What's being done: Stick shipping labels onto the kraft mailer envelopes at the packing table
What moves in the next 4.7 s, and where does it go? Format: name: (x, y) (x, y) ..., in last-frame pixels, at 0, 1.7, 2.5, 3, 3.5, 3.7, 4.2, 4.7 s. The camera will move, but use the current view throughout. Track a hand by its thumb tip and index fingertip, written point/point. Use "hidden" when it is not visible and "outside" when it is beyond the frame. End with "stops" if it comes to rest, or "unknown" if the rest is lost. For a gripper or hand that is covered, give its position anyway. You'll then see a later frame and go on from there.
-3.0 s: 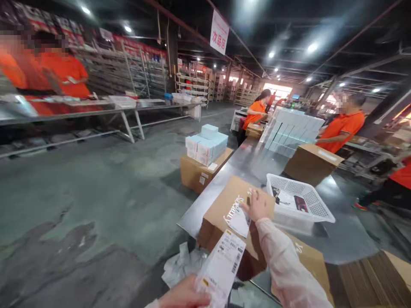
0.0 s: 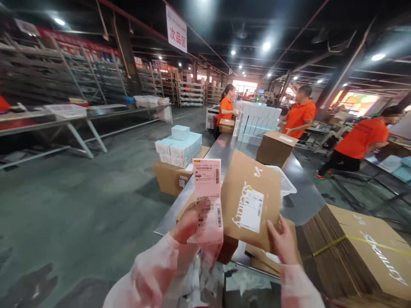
strip of shipping labels: (207, 205) (176, 265) (218, 222) (210, 259) (204, 249) (202, 251) (181, 247) (205, 211)
kraft mailer with white logo: (250, 202) (253, 251) (253, 251) hidden hidden hidden hidden hidden
kraft mailer with white logo: (189, 205) (189, 205) (269, 222) (258, 237) stops
kraft mailer with white logo: hidden hidden (204, 205) (204, 205) (204, 205) (204, 205) (204, 205) (256, 208)
left hand: (206, 197)/(211, 202) (173, 239)/(185, 238) (217, 224)/(220, 217) (212, 234)/(209, 239) (210, 248)/(212, 245) (199, 273)/(206, 268) (187, 202)/(191, 207) (207, 205)/(210, 204)
right hand: (270, 222)/(275, 212) (200, 239)/(197, 229) (282, 234)/(287, 228) (213, 238)/(214, 233) (214, 199)/(218, 201) (214, 194)/(220, 186) (220, 231)/(218, 222) (280, 232)/(289, 224)

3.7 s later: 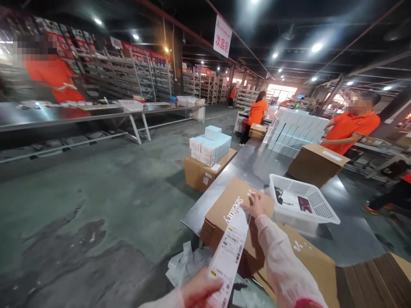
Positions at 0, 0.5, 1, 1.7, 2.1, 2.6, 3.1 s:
strip of shipping labels: (226, 258) (209, 249) (238, 220) (237, 270) (230, 259) (211, 246) (225, 225)
kraft mailer with white logo: (236, 212) (236, 212) (295, 233) (313, 277) stops
kraft mailer with white logo: hidden hidden (255, 216) (255, 216) (255, 216) (255, 216) (261, 223)
left hand: (225, 283)/(230, 280) (219, 204)/(221, 210) (242, 215)/(242, 214) (242, 247)/(238, 249) (240, 256)/(239, 250) (211, 247)/(213, 250) (236, 201)/(235, 208)
right hand: (242, 202)/(248, 195) (248, 245)/(245, 233) (324, 272)/(333, 265) (244, 249)/(240, 246) (246, 213)/(245, 215) (222, 244)/(223, 222) (272, 242)/(275, 238)

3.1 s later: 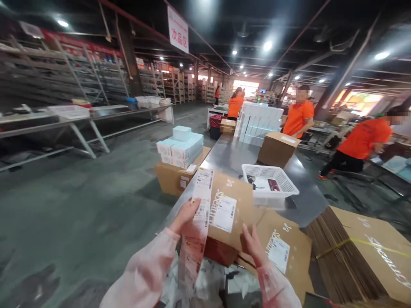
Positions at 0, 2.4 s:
strip of shipping labels: (198, 221) (214, 219)
kraft mailer with white logo: (228, 210) (296, 256)
left hand: (205, 195)/(207, 202) (212, 206)/(216, 209)

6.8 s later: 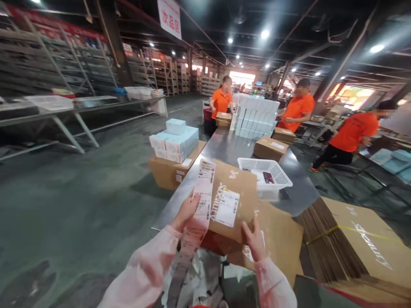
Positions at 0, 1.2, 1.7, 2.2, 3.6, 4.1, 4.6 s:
strip of shipping labels: (200, 208) (203, 237) (179, 254) hidden (200, 248) (186, 235) (210, 214)
kraft mailer with white logo: (230, 202) (264, 230) (264, 230) (264, 230) hidden hidden hidden
kraft mailer with white logo: hidden (204, 203) (204, 203) (219, 205) (265, 229) stops
kraft mailer with white logo: hidden hidden hidden hidden (202, 205) (202, 205) (268, 224)
left hand: (201, 194)/(204, 197) (206, 242)/(207, 242) (177, 260)/(184, 265) unknown
right hand: (246, 221)/(253, 214) (211, 197)/(212, 199) (194, 230)/(193, 213) (236, 218)/(243, 214) (212, 194)/(217, 188) (221, 232)/(218, 226) (279, 238)/(290, 234)

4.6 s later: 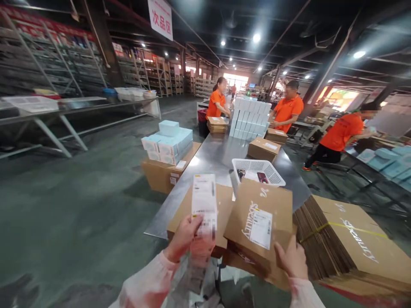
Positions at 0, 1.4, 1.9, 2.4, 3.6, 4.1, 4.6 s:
strip of shipping labels: (204, 214) (192, 245) (176, 235) (195, 204) (194, 243) (177, 236) (190, 214)
kraft mailer with white logo: (196, 214) (196, 214) (196, 214) (226, 201) (263, 226) stops
kraft mailer with white logo: hidden hidden hidden hidden (194, 205) (194, 205) (216, 210)
left hand: (205, 214)/(208, 213) (189, 270)/(195, 258) (176, 227)/(182, 231) (195, 198)/(200, 200) (198, 245)/(201, 243) (174, 241)/(179, 247) (195, 202)/(197, 207)
right hand: (271, 234)/(282, 230) (207, 195)/(213, 193) (189, 238)/(184, 224) (245, 217)/(249, 210) (206, 202)/(208, 204) (186, 252)/(183, 236) (232, 223)/(238, 218)

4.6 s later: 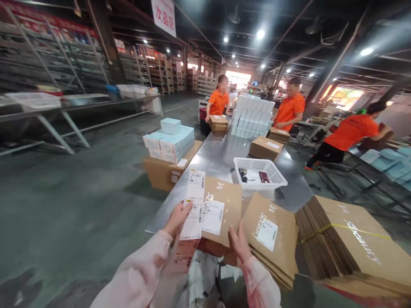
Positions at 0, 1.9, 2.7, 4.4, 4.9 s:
strip of shipping labels: (191, 214) (184, 238) (222, 239) (171, 250) (192, 208)
kraft mailer with white logo: (218, 210) (262, 226) hidden hidden hidden
kraft mailer with white logo: hidden (210, 208) (275, 232) (270, 227) (270, 227)
kraft mailer with block print: hidden hidden (201, 209) (201, 209) (217, 208)
left hand: (197, 201)/(199, 207) (184, 209)/(187, 211) (226, 230)/(225, 224) (170, 244)/(175, 253) (200, 199)/(202, 203)
right hand: (234, 224)/(240, 218) (218, 228)/(218, 214) (264, 232)/(272, 223) (191, 225)/(191, 211) (235, 219)/(241, 216)

